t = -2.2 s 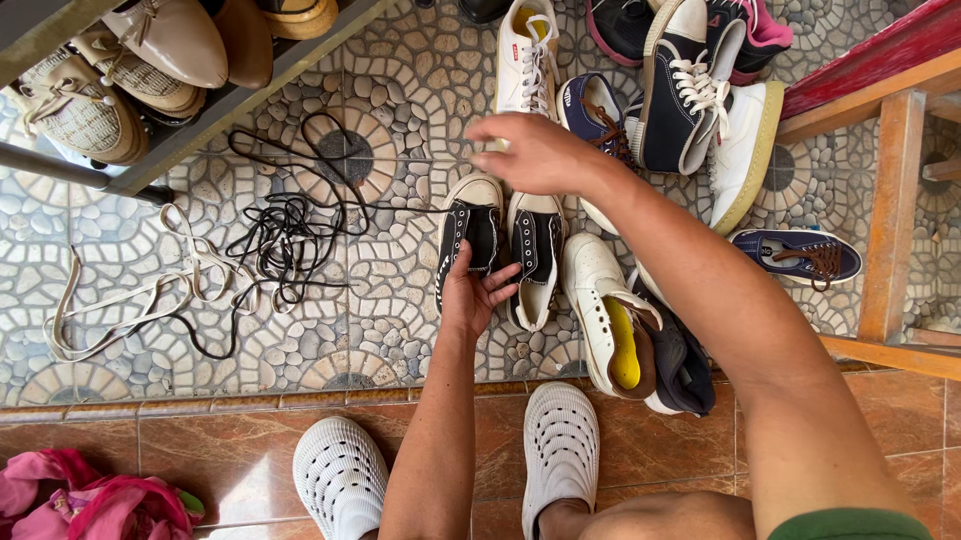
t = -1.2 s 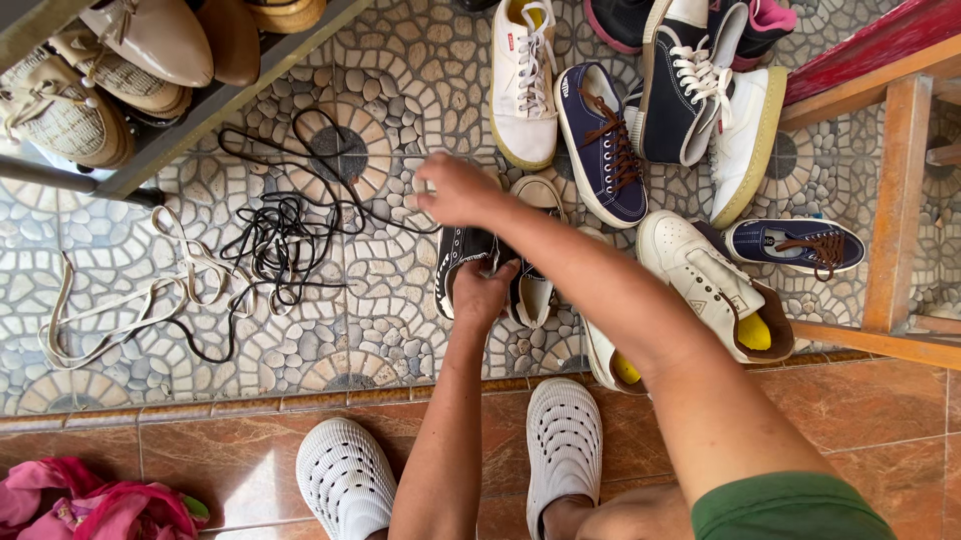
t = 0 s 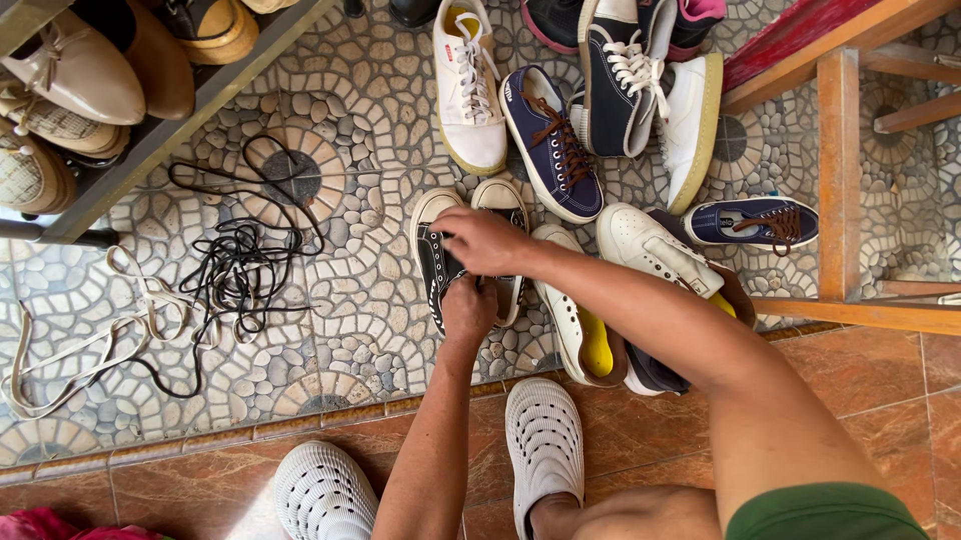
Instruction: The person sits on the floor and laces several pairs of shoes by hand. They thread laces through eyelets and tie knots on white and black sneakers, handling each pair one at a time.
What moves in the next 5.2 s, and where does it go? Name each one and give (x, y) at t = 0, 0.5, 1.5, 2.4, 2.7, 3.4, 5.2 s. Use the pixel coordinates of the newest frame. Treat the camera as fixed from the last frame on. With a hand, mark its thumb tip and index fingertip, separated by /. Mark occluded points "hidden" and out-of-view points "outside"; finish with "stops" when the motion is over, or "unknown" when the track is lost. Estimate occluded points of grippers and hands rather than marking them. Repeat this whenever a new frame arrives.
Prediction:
black laceless low-top sneaker: (444, 258) (469, 248) (471, 256) stops
black high-top sneaker with white laces: (620, 75) (625, 79) (399, 194) (401, 207) (396, 197) (394, 193) (393, 206)
black high-top sneaker with white laces: hidden hidden (619, 77) (619, 77) (619, 77) (619, 77) (626, 104)
navy sneaker with brown laces: (551, 144) (551, 144) (551, 144) (546, 136) (549, 135) (547, 88) (535, 108)
left hand: (488, 280)/(479, 277) (508, 280)/(498, 256) (440, 234)/(413, 217) (383, 251)/(380, 220) (379, 248)/(376, 217) (378, 248)/(375, 218) (464, 305)/(463, 260)
right hand: (449, 241)/(435, 227) (647, 119)/(663, 103) (455, 249)/(441, 240) (556, 202)/(596, 152) (553, 202)/(602, 163) (563, 140)/(551, 142) (673, 67)/(677, 80)

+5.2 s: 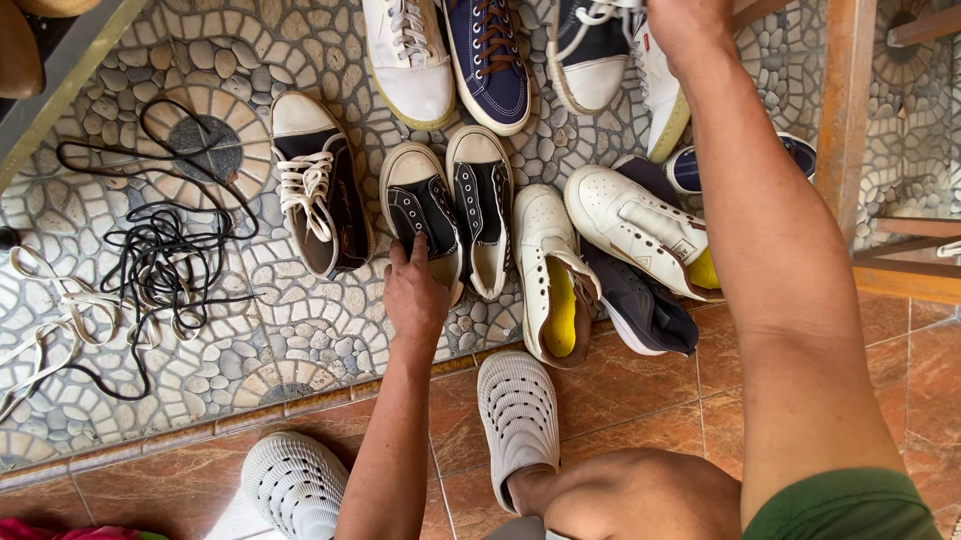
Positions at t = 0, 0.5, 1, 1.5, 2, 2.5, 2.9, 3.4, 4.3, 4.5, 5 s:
black laceless low-top sneaker: (422, 219) (422, 219) (422, 219) (422, 219) (422, 219) (426, 231) (495, 206) (721, 193) (663, 234) (645, 233) (645, 233)
black laceless low-top sneaker: (482, 208) (482, 208) (482, 208) (482, 208) (482, 208) (482, 202) (560, 194) (803, 168) (732, 229) stops
black high-top sneaker with white laces: (320, 183) (320, 183) (320, 183) (320, 183) (320, 183) (320, 183) (320, 183) (328, 181) (405, 237) (399, 246) (402, 227)
black high-top sneaker with white laces: (592, 37) (498, 72) (466, 177) (215, 207) (244, 218) (252, 202) (256, 197) (265, 194) (342, 218) (339, 222) (341, 228)
left hand: (422, 284)/(417, 235) (443, 278)/(427, 241) (413, 264)/(337, 171) (170, 267)/(155, 260) (278, 272)/(264, 269) (284, 255)/(237, 239) (303, 244)/(271, 244) (332, 236)/(327, 244) (384, 292)/(377, 271) (376, 279)/(363, 266) (399, 300)/(409, 305)
right hand: outside (535, 19)/(540, 7) (503, 149)/(479, 156) (354, 156)/(350, 144) (469, 235)/(521, 240) (454, 255)/(486, 265) (551, 177)/(567, 188) (793, 169)/(797, 180) (680, 223)/(739, 199) (601, 143)/(646, 142) (432, 214)/(422, 200)

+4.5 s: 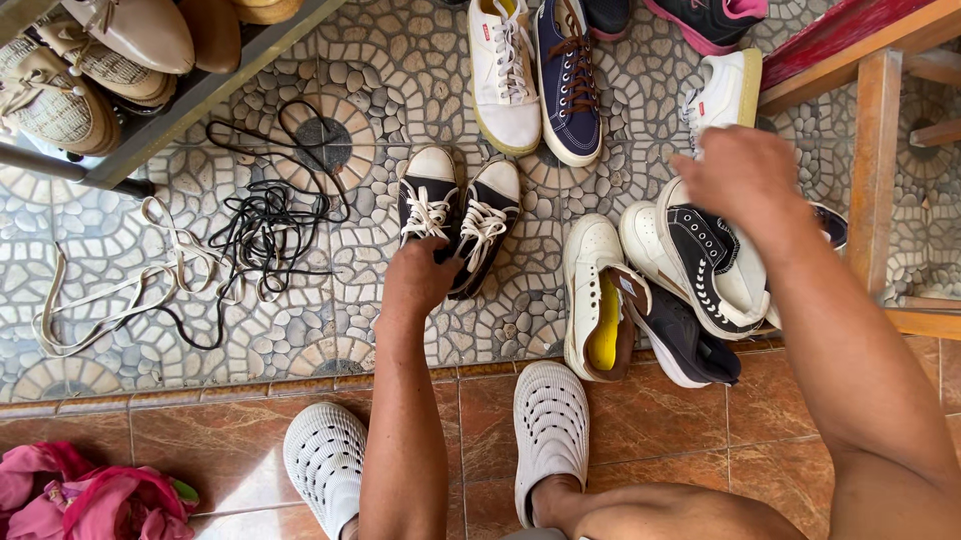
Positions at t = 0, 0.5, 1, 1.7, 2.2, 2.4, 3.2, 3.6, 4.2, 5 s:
black high-top sneaker with white laces: (483, 228) (483, 218) (481, 215) (496, 203) (501, 202) (501, 202) (500, 192) (497, 179) stops
left hand: (456, 257)/(445, 246) (468, 282)/(474, 290) (474, 245)/(487, 239) (477, 250)/(485, 256) (465, 258)/(478, 251) (466, 260)/(483, 253) (440, 228)/(485, 243) (420, 229)/(493, 230) (417, 227)/(501, 216) (409, 230)/(496, 213)
right hand: (667, 166)/(704, 172) (507, 214)/(498, 204) (518, 244)/(509, 238) (513, 152)/(531, 139) (527, 154)/(527, 146) (529, 151)/(528, 144) (539, 170)/(539, 148) (516, 257)/(484, 236) (512, 229)/(520, 238) (503, 203)/(514, 206)

